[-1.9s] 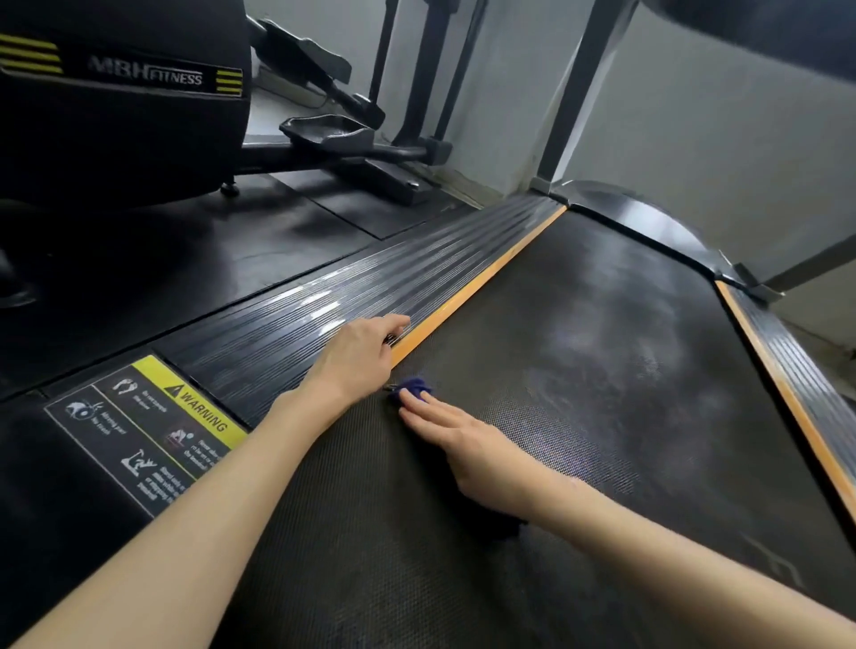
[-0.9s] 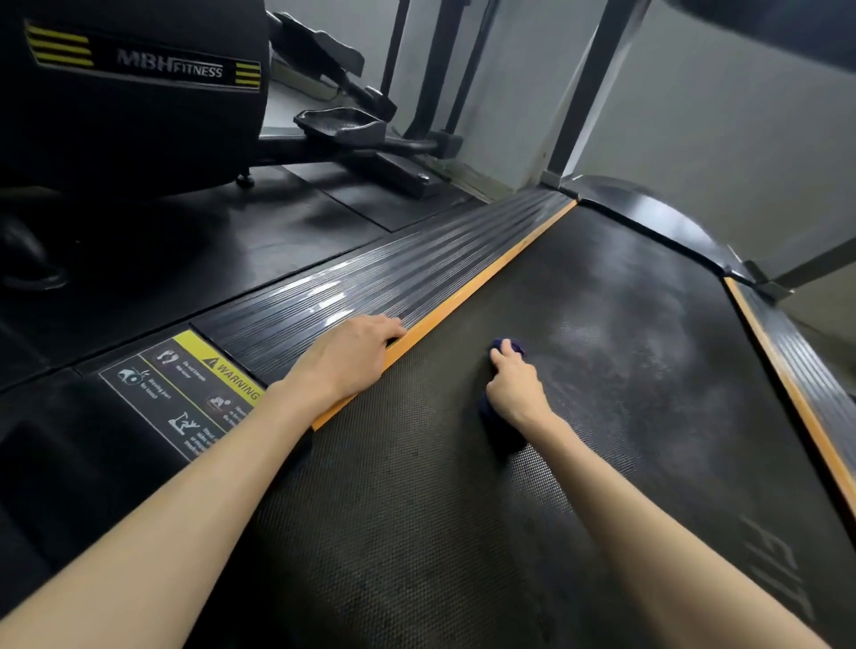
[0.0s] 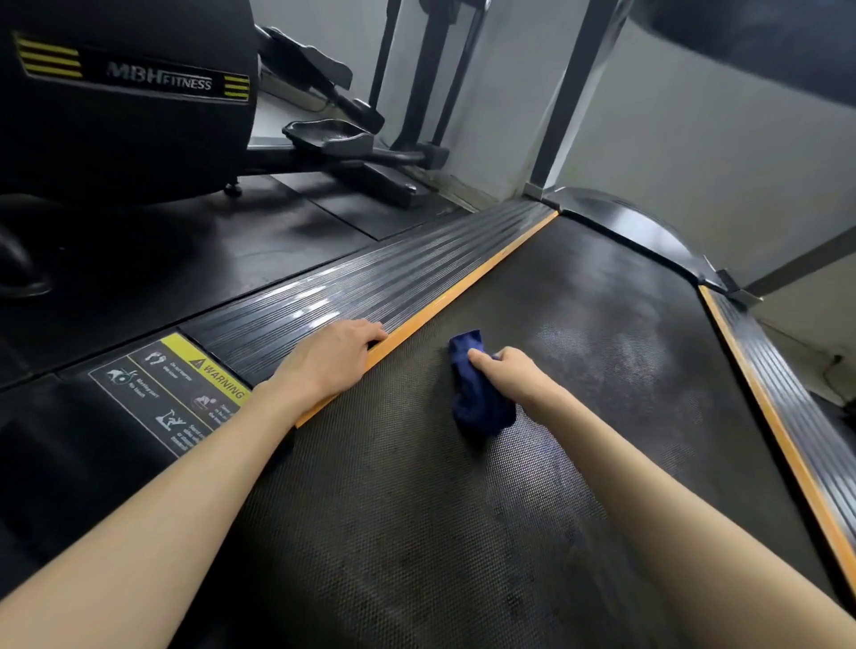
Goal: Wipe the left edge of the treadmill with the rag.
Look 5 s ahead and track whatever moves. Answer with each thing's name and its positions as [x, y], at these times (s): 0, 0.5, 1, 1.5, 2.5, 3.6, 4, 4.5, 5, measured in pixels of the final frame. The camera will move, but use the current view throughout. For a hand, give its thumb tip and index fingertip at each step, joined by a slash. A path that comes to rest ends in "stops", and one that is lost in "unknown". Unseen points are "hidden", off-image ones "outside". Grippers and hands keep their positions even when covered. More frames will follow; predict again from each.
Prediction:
dark blue rag: [479, 387] [495, 399] [496, 372] [502, 373] [489, 391] [442, 359] [472, 334] [474, 369] [443, 385]
left hand: [366, 337]/[388, 332] [368, 335]/[390, 329] [368, 338]/[389, 330] [497, 353]/[491, 342] [400, 330]/[408, 320] [381, 327]/[401, 320] [378, 326]/[402, 321] [361, 336]/[384, 335] [340, 344]/[374, 340]
right hand: [469, 350]/[481, 372] [504, 367]/[521, 369] [505, 316]/[505, 327] [511, 350]/[501, 325] [460, 372]/[464, 351] [427, 346]/[419, 337] [466, 318]/[456, 314] [454, 350]/[452, 342] [426, 358]/[420, 350]

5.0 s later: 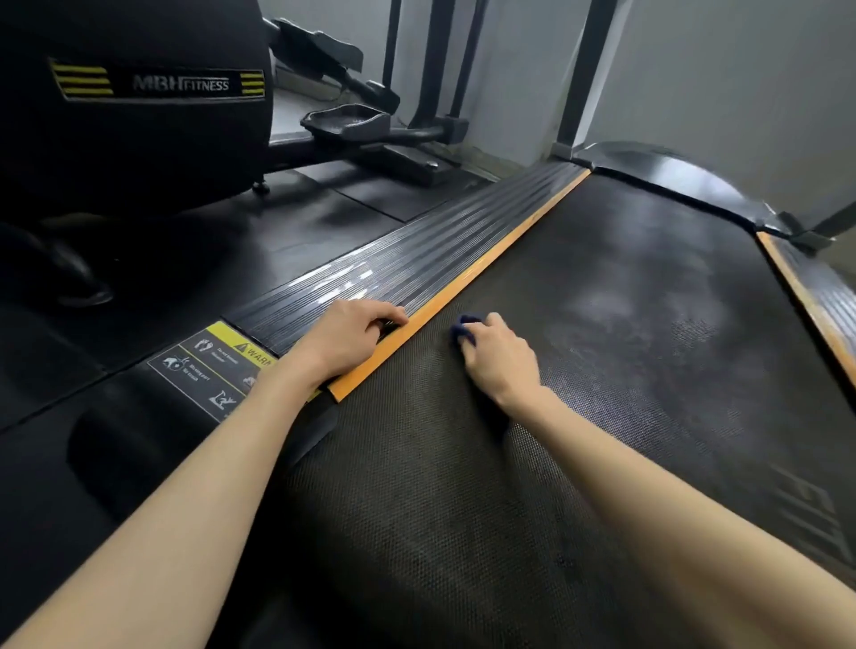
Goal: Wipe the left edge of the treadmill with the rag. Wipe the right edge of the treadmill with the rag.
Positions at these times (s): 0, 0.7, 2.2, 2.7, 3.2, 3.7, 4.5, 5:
dark blue rag: [479, 355] [396, 476] [459, 374] [525, 348] [644, 406] [638, 370] [695, 341] [813, 435]
left hand: [372, 321]/[406, 314] [356, 333]/[405, 317] [354, 339]/[403, 318] [390, 315]/[425, 306] [607, 371]/[614, 353] [657, 369]/[659, 350] [701, 345]/[726, 341] [791, 424]/[847, 444]
right hand: [459, 329]/[453, 321] [382, 481]/[365, 451] [442, 364]/[428, 349] [513, 332]/[500, 325] [654, 339]/[639, 352] [798, 396]/[778, 400] outside outside

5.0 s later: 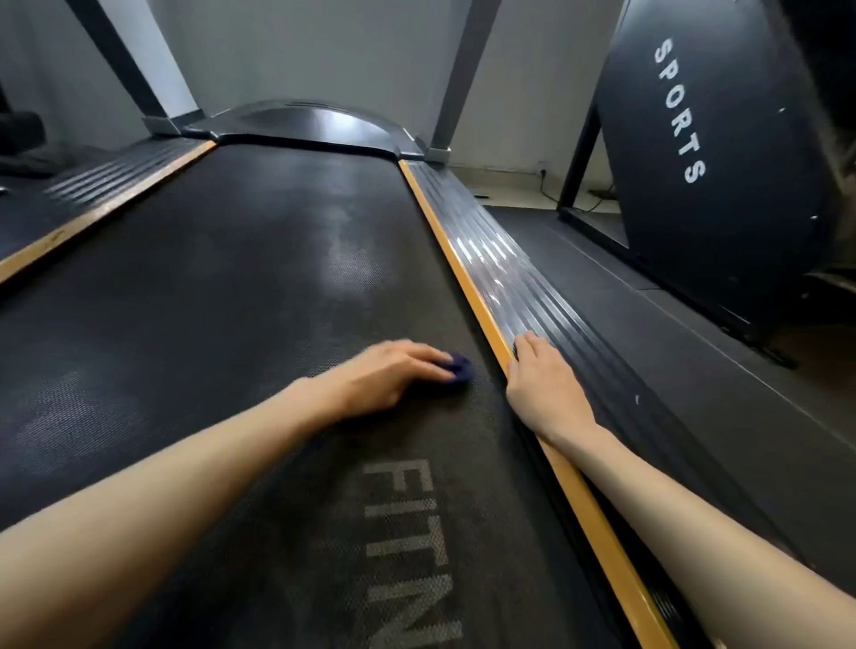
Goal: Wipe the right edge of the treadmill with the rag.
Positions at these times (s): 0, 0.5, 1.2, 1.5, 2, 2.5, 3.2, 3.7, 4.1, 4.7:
dark blue rag: [425, 375] [454, 468] [415, 406] [487, 510] [459, 429] [434, 450] [480, 564] [439, 515] [436, 510] [308, 453]
left hand: [406, 374]/[451, 369] [444, 484]/[492, 477] [418, 399]/[447, 378] [491, 537]/[528, 529] [479, 424]/[503, 413] [452, 447]/[480, 436] [475, 582]/[519, 579] [436, 512]/[489, 514] [434, 505]/[484, 504] [324, 440]/[347, 420]
right hand: [512, 353]/[514, 338] [514, 356]/[513, 344] [532, 405]/[528, 373] [532, 406]/[532, 371] [533, 405]/[530, 375] [537, 406]/[531, 376] [535, 407]/[532, 376] [536, 408]/[532, 375] [539, 409]/[531, 375] [541, 413]/[532, 378]

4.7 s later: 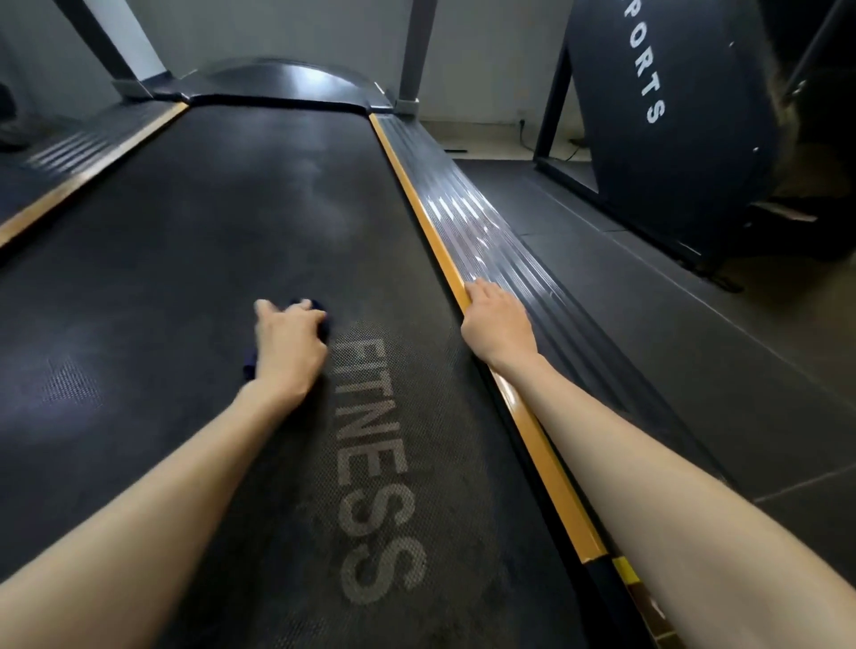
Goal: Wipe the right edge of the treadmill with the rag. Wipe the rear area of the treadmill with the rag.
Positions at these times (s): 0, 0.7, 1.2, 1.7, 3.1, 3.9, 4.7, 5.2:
dark blue rag: [292, 340] [310, 350] [219, 300] [283, 282] [453, 495] [440, 467] [303, 438] [237, 418]
left hand: [303, 328]/[321, 318] [334, 345]/[340, 323] [224, 285]/[230, 275] [277, 279]/[302, 266] [456, 529]/[519, 501] [454, 487]/[475, 447] [12, 581]/[97, 518] outside
right hand: [471, 303]/[467, 281] [471, 305]/[468, 278] [470, 304]/[468, 283] [468, 298]/[466, 277] [505, 360]/[504, 331] [503, 359]/[503, 331] [270, 465]/[271, 411] [242, 451]/[219, 391]

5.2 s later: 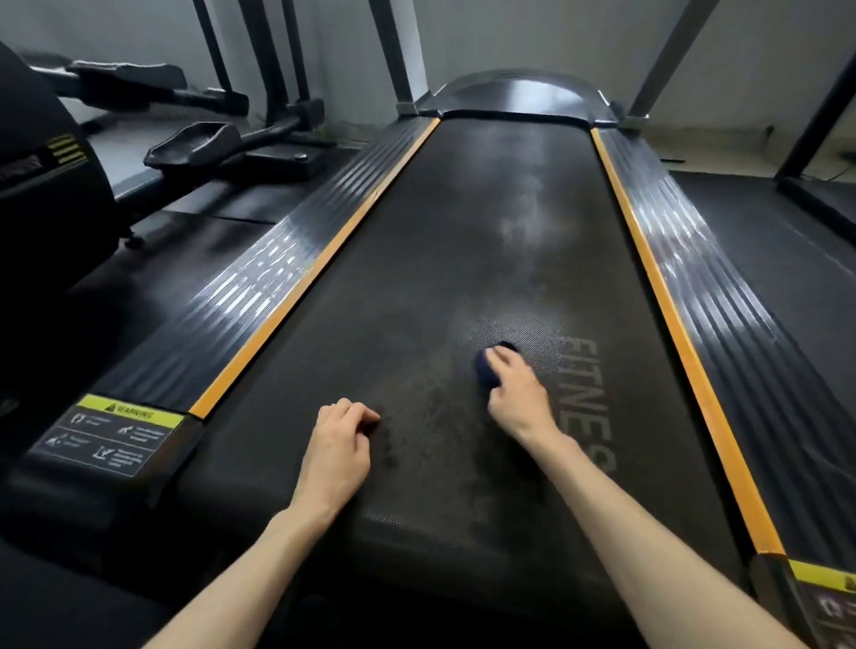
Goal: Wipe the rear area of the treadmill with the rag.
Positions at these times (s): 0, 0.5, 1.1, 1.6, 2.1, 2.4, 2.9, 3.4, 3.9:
dark blue rag: [498, 369] [400, 397] [460, 327] [488, 330] [428, 334] [462, 365] [447, 388] [312, 414] [263, 423]
left hand: [355, 430]/[375, 420] [344, 435]/[355, 414] [336, 433]/[343, 414] [336, 431]/[347, 420] [332, 431]/[344, 420] [322, 435]/[340, 412] [261, 460]/[299, 427] [211, 449]/[213, 419] [207, 444]/[211, 413]
right hand: [499, 390]/[488, 349] [419, 411]/[384, 385] [462, 339]/[450, 312] [483, 334]/[490, 316] [419, 336]/[419, 319] [452, 366]/[447, 348] [447, 394]/[438, 371] [318, 422]/[303, 398] [260, 435]/[256, 412]

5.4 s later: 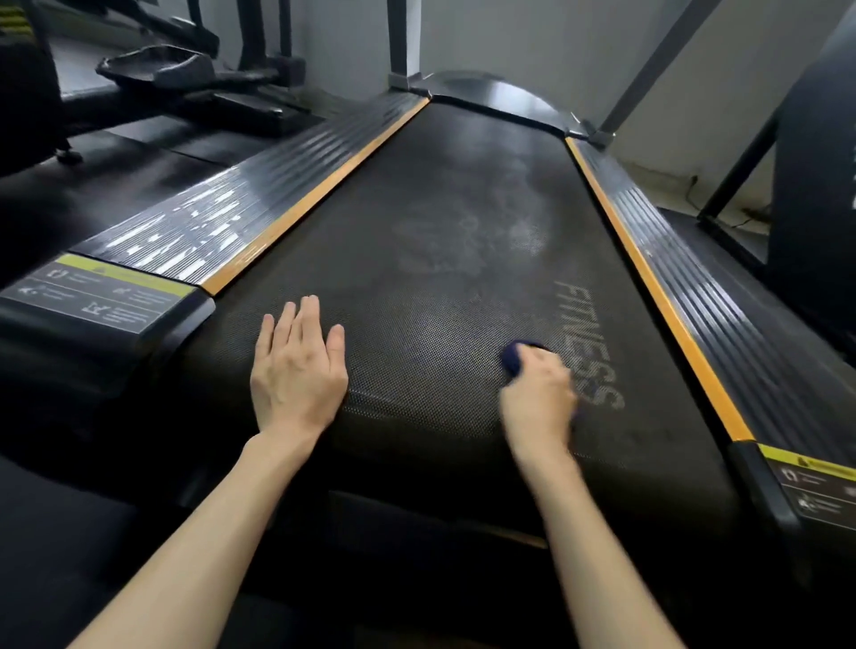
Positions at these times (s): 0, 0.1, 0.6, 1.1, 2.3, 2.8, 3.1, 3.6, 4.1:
dark blue rag: [527, 367] [411, 350] [470, 393] [464, 364] [435, 352] [487, 344] [589, 326] [495, 264] [474, 259]
left hand: [334, 328]/[307, 298] [330, 320]/[300, 294] [328, 311]/[308, 286] [358, 308]/[338, 285] [363, 309]/[336, 291] [368, 324]/[343, 307] [351, 335]/[343, 306] [357, 340]/[347, 304] [358, 341]/[347, 312]
right hand: [520, 387]/[516, 355] [404, 367]/[401, 332] [483, 408]/[459, 384] [455, 354]/[443, 356] [434, 366]/[420, 324] [496, 349]/[479, 334] [600, 322]/[588, 312] [495, 266]/[487, 262] [475, 260]/[462, 251]

